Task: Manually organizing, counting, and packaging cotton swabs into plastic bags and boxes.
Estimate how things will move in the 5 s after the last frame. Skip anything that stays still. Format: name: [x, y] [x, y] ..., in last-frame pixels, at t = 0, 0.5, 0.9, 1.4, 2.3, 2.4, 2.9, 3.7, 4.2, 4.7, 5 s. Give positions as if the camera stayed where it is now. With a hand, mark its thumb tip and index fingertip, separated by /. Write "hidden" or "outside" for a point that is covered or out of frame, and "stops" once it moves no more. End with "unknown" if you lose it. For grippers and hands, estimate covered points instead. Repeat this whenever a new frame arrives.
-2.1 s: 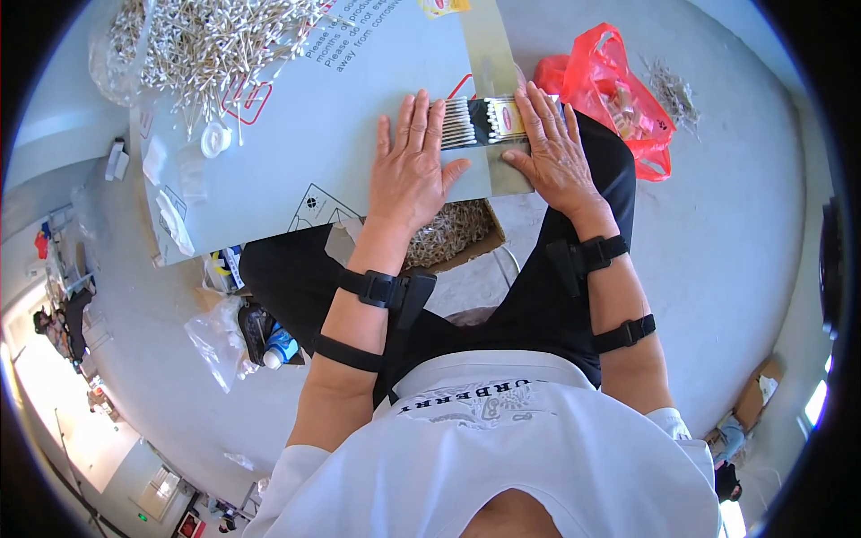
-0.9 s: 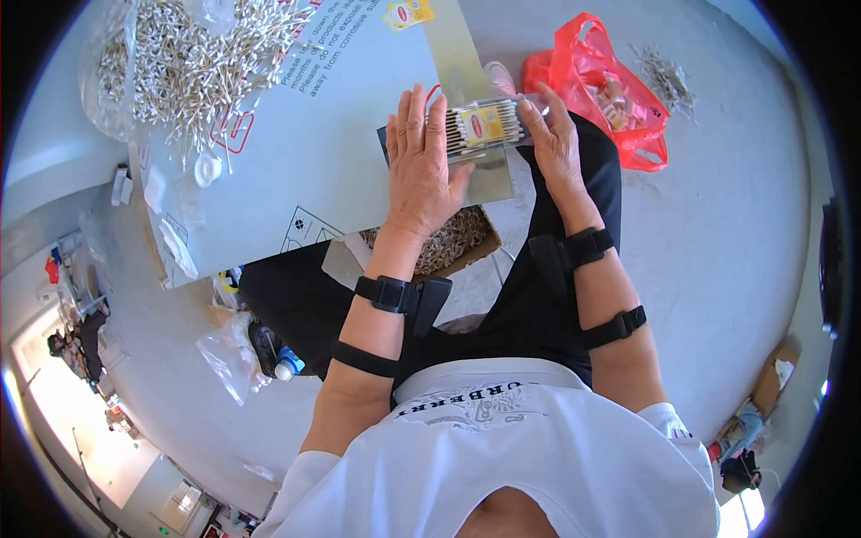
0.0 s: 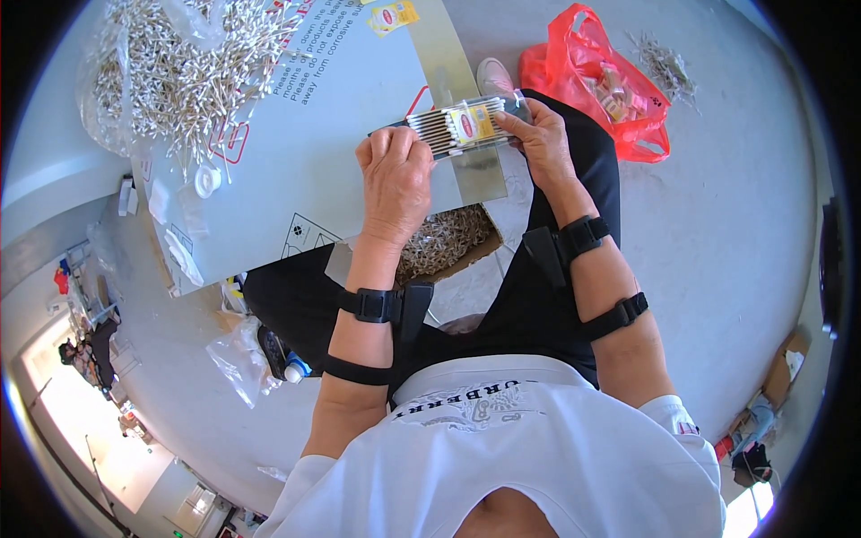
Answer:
left hand: [429, 164]/[428, 158] [441, 158]/[438, 149] [440, 157]/[437, 148] [442, 155]/[440, 146] [425, 115]/[407, 88] [426, 114]/[410, 88] [451, 113]/[436, 85] [472, 154]/[462, 102] [459, 131]/[417, 87] [444, 117]/[420, 85] [439, 119]/[420, 89]
right hand: [493, 112]/[496, 105] [492, 114]/[496, 103] [497, 113]/[498, 108] [500, 84]/[490, 108] [500, 86]/[489, 110] [498, 87]/[489, 108] [498, 87]/[486, 112] [502, 91]/[493, 108] [500, 97]/[493, 113] [490, 111]/[496, 118] [500, 105]/[500, 116]

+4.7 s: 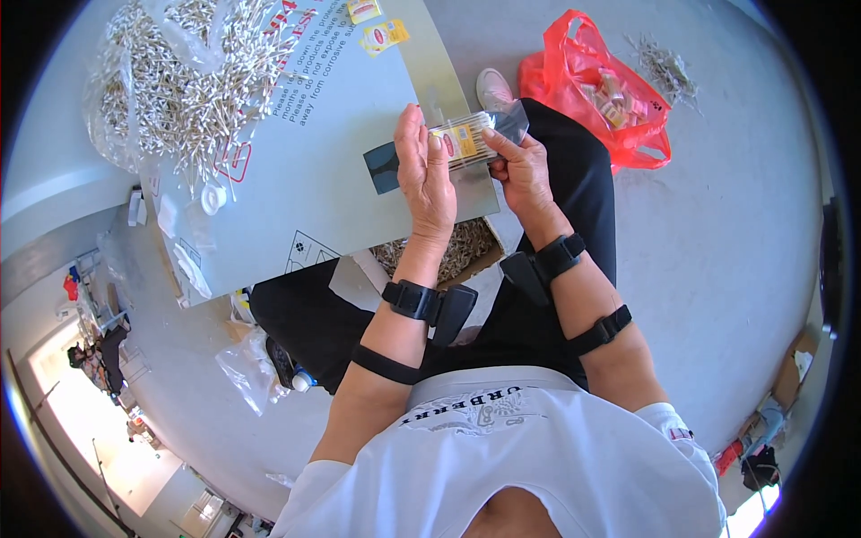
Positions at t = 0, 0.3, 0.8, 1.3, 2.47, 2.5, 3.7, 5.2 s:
clear swab bag with yellow label: [474, 140] [476, 140] [477, 138] [469, 136] [472, 141] [471, 142] [324, 155] [324, 155]
bunch of cotton swabs: hidden hidden hidden hidden hidden hidden [298, 124] [317, 146]
left hand: [435, 136]/[413, 105] [430, 138]/[412, 108] [430, 137]/[415, 106] [428, 138]/[411, 107] [482, 166]/[427, 126] [484, 166]/[427, 126] [308, 127]/[293, 118] [321, 175]/[304, 165]
right hand: [483, 126]/[489, 134] [493, 120]/[494, 131] [476, 140]/[484, 143] [497, 107]/[484, 123] [502, 109]/[488, 130] [500, 109]/[486, 130] [360, 145]/[361, 137] [337, 125]/[337, 121]

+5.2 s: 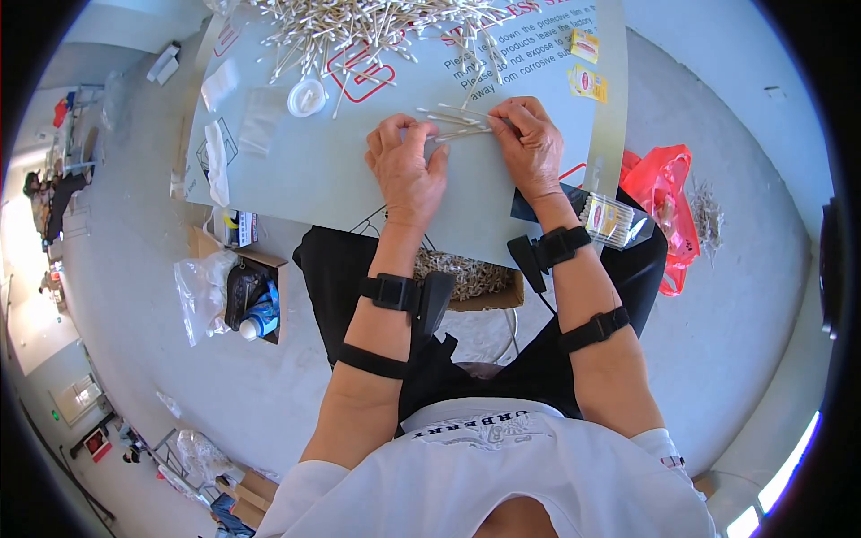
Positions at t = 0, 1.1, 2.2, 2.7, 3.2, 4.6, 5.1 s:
bunch of cotton swabs: [459, 124] [486, 175] hidden [491, 165] [492, 157] [493, 158] [512, 182]
left hand: [440, 151]/[434, 132] [484, 184]/[481, 160] unknown
right hand: [493, 120]/[496, 116] [506, 107]/[495, 90] [492, 59]/[508, 57] [489, 108]/[498, 106] [482, 67]/[493, 69] [479, 81]/[479, 81] [544, 144]/[536, 133]

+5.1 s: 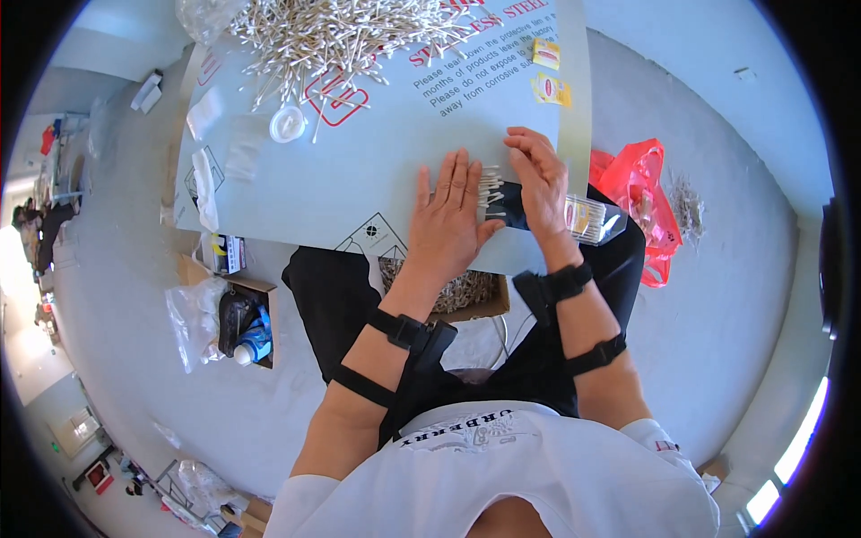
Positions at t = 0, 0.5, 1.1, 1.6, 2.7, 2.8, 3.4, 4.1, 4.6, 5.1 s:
bunch of cotton swabs: [484, 192] [470, 168] [494, 175] [489, 178] [502, 203] [505, 204] [503, 203] [518, 204] [547, 209] [550, 212]
left hand: [497, 218]/[471, 159] [441, 154]/[407, 120] [495, 199]/[475, 145] [471, 146]/[452, 112] [496, 200]/[477, 153] [487, 182]/[466, 143] [503, 234]/[497, 178] [510, 238]/[508, 181] [545, 241]/[547, 186] [544, 191]/[533, 153]
right hand: [512, 152]/[504, 143] [525, 132]/[508, 114] [560, 173]/[540, 149] [539, 144]/[521, 123] [548, 178]/[534, 155] [547, 178]/[533, 155] [509, 226]/[512, 186] [553, 226]/[581, 186] [554, 224]/[579, 185] [596, 195]/[572, 200]

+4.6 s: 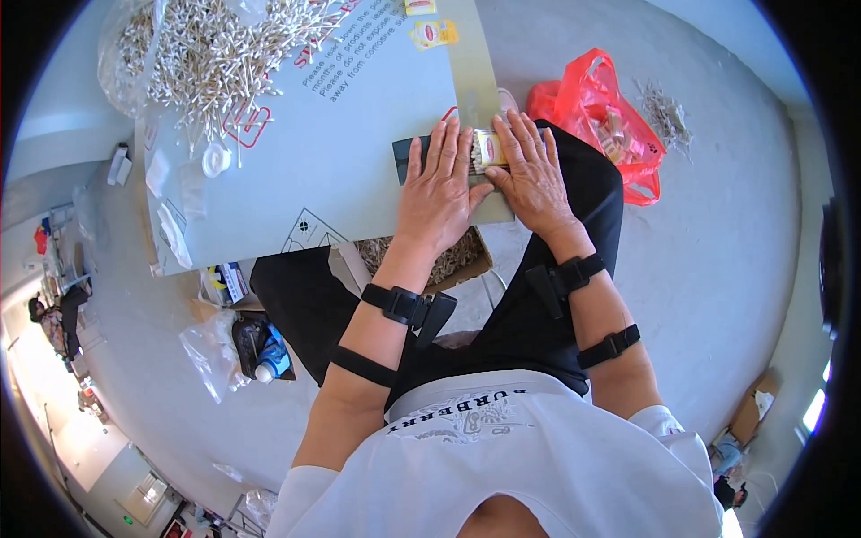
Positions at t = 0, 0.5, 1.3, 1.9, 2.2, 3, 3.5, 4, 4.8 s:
left hand: [484, 184]/[464, 128] [451, 134]/[434, 101] [289, 122]/[269, 115] [324, 106]/[307, 101] [305, 157]/[281, 139] [333, 127]/[320, 96] [316, 123]/[295, 99] [332, 126]/[324, 99] [327, 129]/[322, 103]
right hand: [489, 165]/[503, 116] [529, 122]/[508, 135] [495, 136]/[495, 120] [398, 126]/[396, 119] [350, 111]/[351, 86] [368, 112]/[371, 101] [411, 203]/[410, 193] [350, 91]/[337, 90] [365, 96]/[364, 94]

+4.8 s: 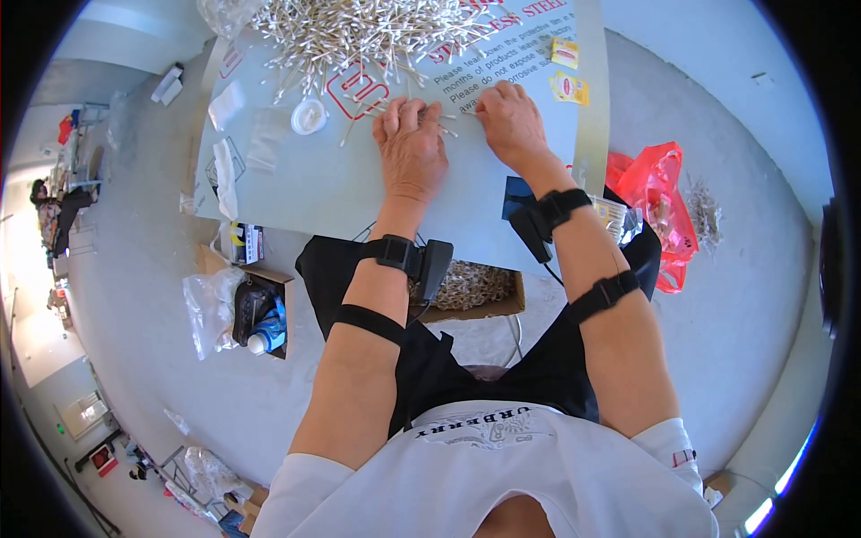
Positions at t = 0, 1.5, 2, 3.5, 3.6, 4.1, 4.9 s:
bunch of cotton swabs: [459, 114] [445, 135] [462, 160] [459, 166] [459, 166] [474, 181] [462, 182]
left hand: [434, 131]/[440, 105] [434, 197]/[427, 159] [454, 183]/[431, 148] [409, 132]/[400, 124] [417, 131]/[409, 123] [457, 165]/[448, 153] [372, 113]/[369, 117]
right hand: [481, 116]/[481, 113] [468, 140]/[467, 130] [486, 166]/[487, 157] [496, 168]/[492, 150] [497, 167]/[493, 148] [492, 181]/[487, 165] [488, 184]/[484, 169]

